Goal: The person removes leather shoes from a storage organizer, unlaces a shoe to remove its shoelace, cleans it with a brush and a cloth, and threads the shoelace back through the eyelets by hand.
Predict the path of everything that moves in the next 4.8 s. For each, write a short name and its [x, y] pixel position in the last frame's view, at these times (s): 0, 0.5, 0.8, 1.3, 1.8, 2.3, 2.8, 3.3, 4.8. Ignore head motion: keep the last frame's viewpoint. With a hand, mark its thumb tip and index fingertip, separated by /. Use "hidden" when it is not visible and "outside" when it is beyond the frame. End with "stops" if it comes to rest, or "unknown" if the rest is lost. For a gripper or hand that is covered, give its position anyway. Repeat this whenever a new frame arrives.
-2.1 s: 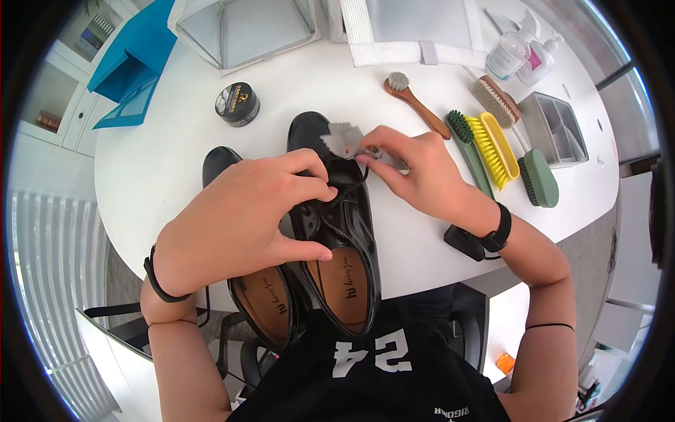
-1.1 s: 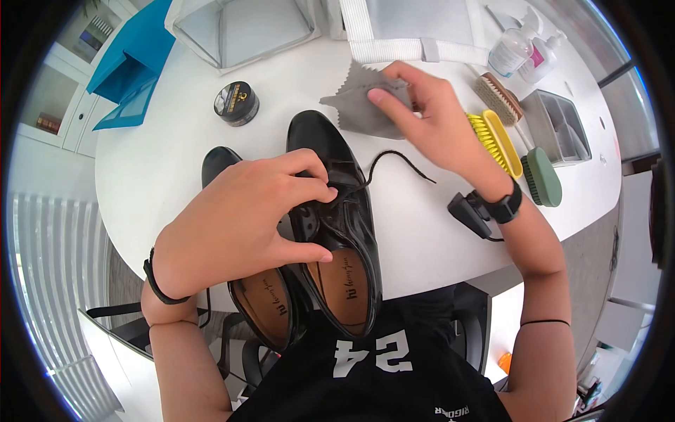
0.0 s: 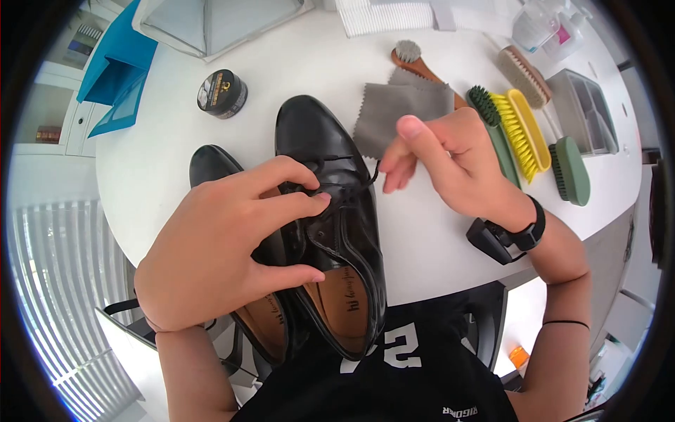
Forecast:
left hand: [312, 286]/[317, 209] [299, 285]/[313, 201] [295, 287]/[309, 200] [304, 287]/[312, 198] stops
right hand: [397, 124]/[386, 161] [386, 200]/[428, 204] [378, 229]/[420, 228] [377, 260]/[416, 243] [385, 282]/[416, 245] [376, 267]/[420, 242] [384, 262]/[424, 247] [385, 256]/[419, 245] [378, 250]/[419, 244]

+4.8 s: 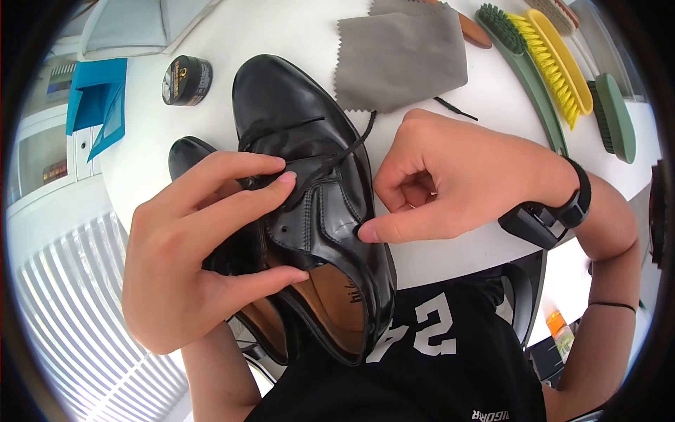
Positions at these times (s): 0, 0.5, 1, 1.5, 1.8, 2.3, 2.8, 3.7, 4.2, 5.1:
black leather shoe: [321, 206] [318, 205] [317, 204] [323, 202] [322, 201] [317, 203] [300, 205] [271, 138] stops
left hand: [288, 287]/[282, 182] [286, 284]/[280, 181] [286, 284]/[280, 184] [286, 291]/[280, 181] [289, 289]/[281, 180] [266, 285]/[279, 186] [213, 265]/[207, 214] [177, 173]/[185, 136] [178, 170]/[183, 147] [181, 173]/[186, 148]
right hand: [380, 234]/[437, 220] [375, 237]/[442, 214] [380, 255]/[429, 220] [448, 420]/[485, 345] [467, 420]/[481, 351] [401, 298]/[470, 242] [378, 232]/[429, 223] [375, 174]/[307, 125] [380, 176]/[315, 143] [385, 142]/[325, 108]

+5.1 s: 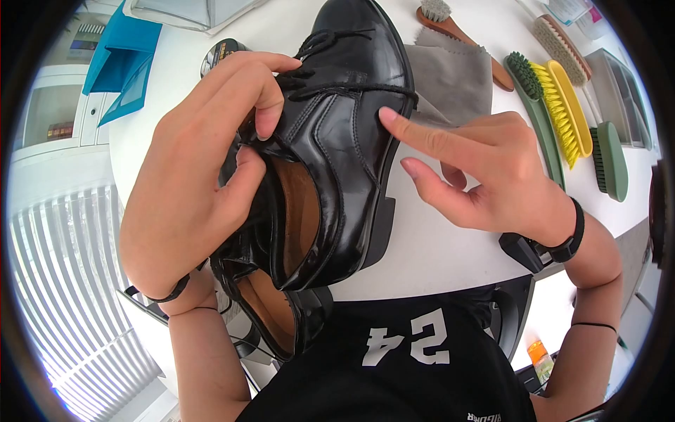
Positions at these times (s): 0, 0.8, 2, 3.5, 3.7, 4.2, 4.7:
left hand: [230, 147]/[249, 122] [233, 146]/[244, 125] [238, 159]/[243, 137] stops
right hand: [423, 158]/[385, 119] [429, 125]/[395, 87] [428, 159]/[393, 124] [435, 186]/[381, 172] [434, 167]/[390, 144] [437, 123]/[409, 97] [432, 167]/[399, 144]

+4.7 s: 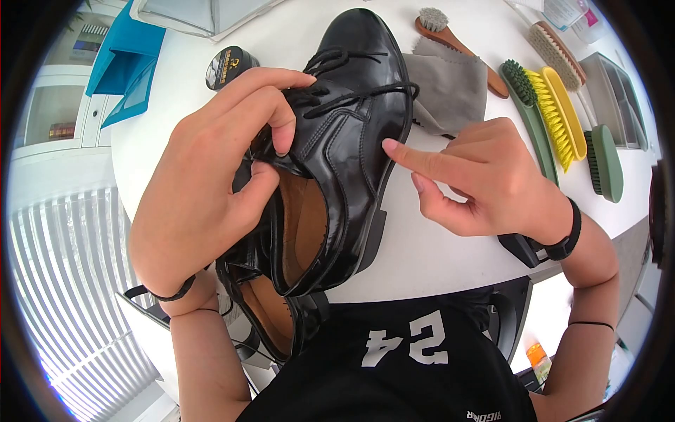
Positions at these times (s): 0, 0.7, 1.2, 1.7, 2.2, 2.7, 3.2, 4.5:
black leather shoe: [339, 149] [340, 151] [338, 151] [342, 155] [344, 172] [341, 157] [333, 152] [304, 105]
black shoe polish jar: [230, 66] [230, 66] [230, 66] [230, 66] [230, 66] [230, 66] [230, 66] [204, 87]
left hand: [248, 163]/[254, 144] [250, 164]/[256, 145] [246, 167]/[254, 145] [247, 162]/[258, 143] [252, 155]/[262, 138] [246, 162]/[261, 142] [251, 171]/[258, 149] [204, 151]/[231, 35]
right hand: [428, 173]/[396, 151] [429, 155]/[402, 133] [426, 169]/[397, 145] [430, 130]/[405, 110] [432, 139]/[415, 118] [431, 166]/[392, 145] [430, 152]/[401, 128] [413, 120]/[427, 126]

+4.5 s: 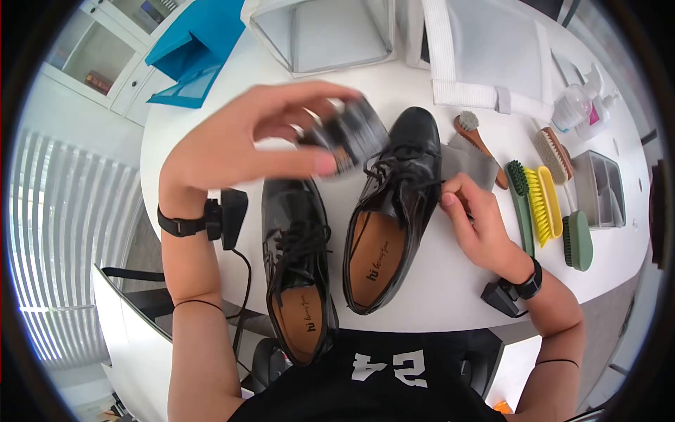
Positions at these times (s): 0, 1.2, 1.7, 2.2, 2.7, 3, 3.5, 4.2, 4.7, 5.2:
black leather shoe: [395, 206] [395, 206] [395, 206] [395, 206] [395, 206] [395, 206] [395, 206] [384, 208] [354, 194] [371, 213]
black shoe polish jar: [346, 135] [370, 238] [370, 237] [370, 237] [362, 238] [342, 143] [326, 120] stops
left hand: [327, 177]/[354, 99] [307, 265]/[404, 206] [310, 266]/[404, 205] [311, 266]/[406, 204] [308, 274]/[405, 202] [327, 179]/[355, 104] [318, 145]/[339, 100] [346, 215]/[329, 192] [306, 194]/[310, 162] [312, 215]/[327, 177]
right hand: [441, 196]/[450, 202] [440, 208]/[471, 218] [438, 207]/[471, 217] [429, 209]/[467, 223] [433, 205]/[454, 209] [434, 205]/[446, 209] [434, 204]/[445, 209] [439, 204]/[446, 210] [445, 200]/[448, 203] [458, 203]/[449, 194]

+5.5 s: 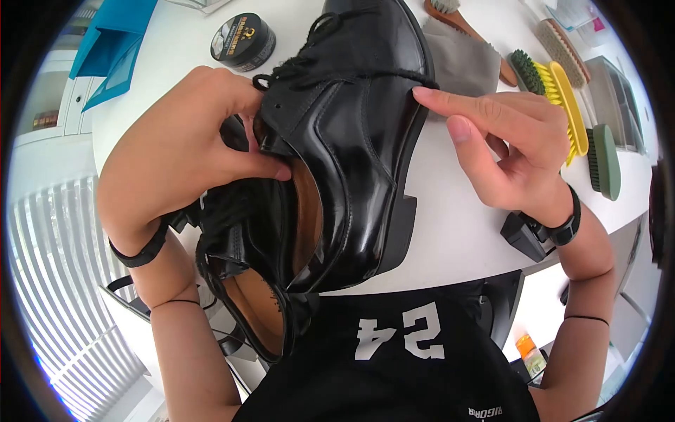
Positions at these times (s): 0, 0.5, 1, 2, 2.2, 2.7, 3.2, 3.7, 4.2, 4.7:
left hand: [243, 178]/[251, 122] [251, 183]/[252, 132] [262, 186]/[252, 142] [280, 176]/[238, 149] [280, 178]/[239, 148] [278, 185]/[242, 154] [279, 176]/[241, 148] [281, 175]/[240, 146] stops
right hand: [455, 116]/[421, 98] [448, 139]/[414, 122] [456, 192]/[402, 177] [460, 104]/[428, 77] [456, 144]/[415, 120] [458, 191]/[397, 178] [460, 123]/[419, 99] [451, 176]/[396, 159] [460, 122]/[424, 101] [459, 129]/[424, 113]

